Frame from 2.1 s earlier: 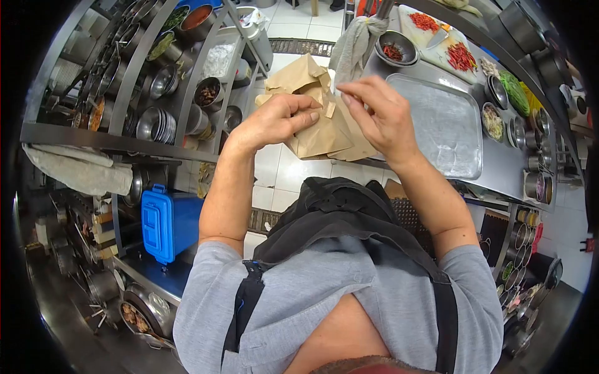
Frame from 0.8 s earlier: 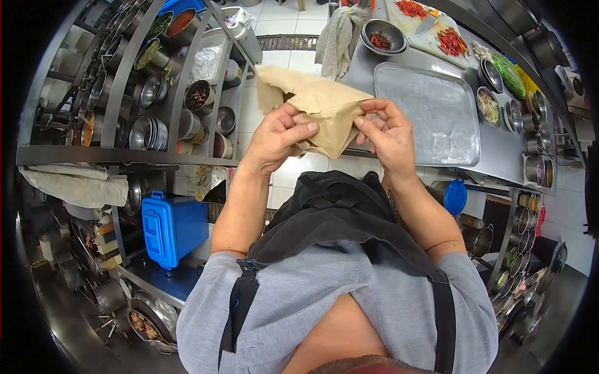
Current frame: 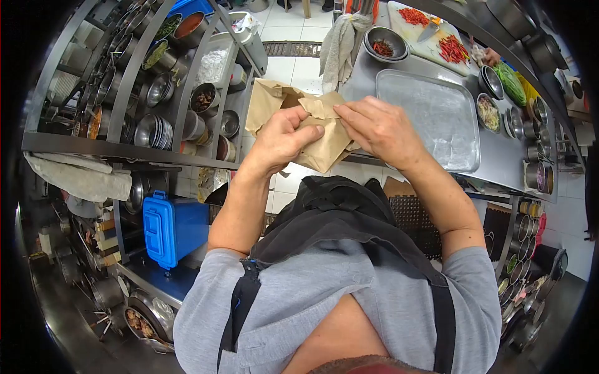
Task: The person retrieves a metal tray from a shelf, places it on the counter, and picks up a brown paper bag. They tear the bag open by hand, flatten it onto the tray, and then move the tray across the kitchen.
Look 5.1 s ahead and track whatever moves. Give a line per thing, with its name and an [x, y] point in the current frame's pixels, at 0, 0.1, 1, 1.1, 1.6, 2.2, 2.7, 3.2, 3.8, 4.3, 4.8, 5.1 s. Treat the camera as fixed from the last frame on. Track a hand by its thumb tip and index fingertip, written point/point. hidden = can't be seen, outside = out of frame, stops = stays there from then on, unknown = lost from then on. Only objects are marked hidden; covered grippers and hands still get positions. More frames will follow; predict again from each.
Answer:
brown paper bag: [305, 122] [303, 123] [305, 131] [305, 132] [311, 127] [316, 123] [267, 149] [244, 155] [263, 137] [249, 144] [250, 139] [257, 129]
left hand: [321, 126]/[328, 117] [321, 127]/[327, 121] [323, 144]/[327, 125] [323, 146]/[327, 125] [327, 147]/[336, 133] [322, 140]/[333, 126] [260, 166]/[270, 138] [258, 176]/[254, 167] [262, 152]/[272, 132] [255, 158]/[267, 141] [246, 159]/[266, 144] [244, 153]/[255, 147]
right hand: [348, 123]/[341, 107] [341, 123]/[334, 106] [325, 126]/[323, 110] [325, 129]/[322, 113] [348, 116]/[350, 111] [343, 122]/[346, 111] [286, 122]/[288, 122] [252, 139]/[255, 131] [283, 123]/[283, 122] [269, 138]/[248, 119] [287, 132]/[283, 125] [298, 123]/[293, 112]

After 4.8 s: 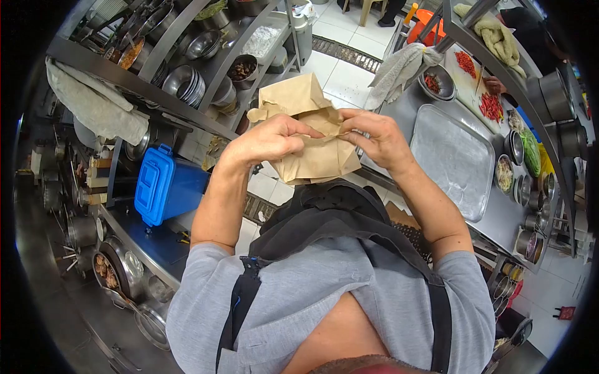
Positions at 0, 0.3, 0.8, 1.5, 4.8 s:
brown paper bag: [306, 128] [315, 121] [316, 128] [304, 141] [167, 107]
left hand: [297, 146]/[317, 138] [294, 140]/[305, 137] [311, 145]/[318, 137] [308, 133]/[321, 121] unknown
right hand: [345, 136]/[344, 127] [357, 130]/[354, 118] [347, 139]/[351, 126] [309, 148]/[308, 143] [234, 128]/[228, 129]

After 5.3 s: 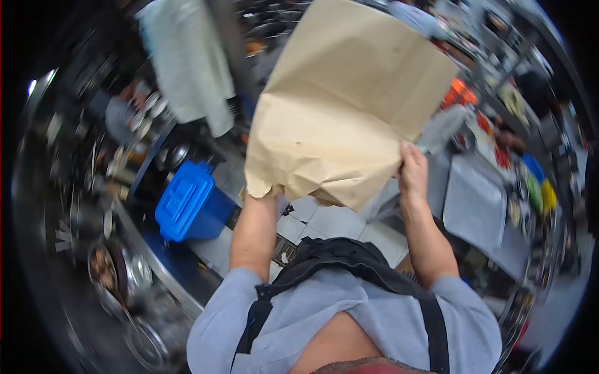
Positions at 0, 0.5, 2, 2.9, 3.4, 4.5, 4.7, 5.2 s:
brown paper bag: [344, 105] [420, 187] [472, 207] stops
right hand: [405, 141]/[395, 143] [448, 224]/[439, 224] [483, 190]/[486, 184] [475, 189]/[479, 183] unknown

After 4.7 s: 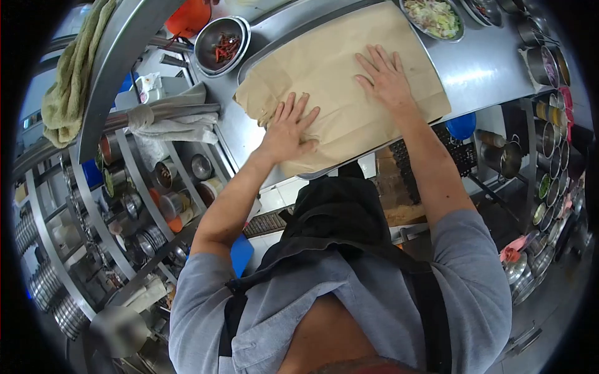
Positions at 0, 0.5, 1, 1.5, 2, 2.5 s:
left hand: [314, 136]/[315, 105] [299, 123]/[307, 108] [288, 114]/[300, 99] [311, 124]/[320, 100] [323, 127]/[320, 97] [326, 140]/[324, 107]
right hand: [359, 74]/[359, 53] [317, 172]/[310, 164] [327, 176]/[322, 173] [320, 151]/[317, 136] [346, 81]/[352, 60] [437, 105]/[446, 107]

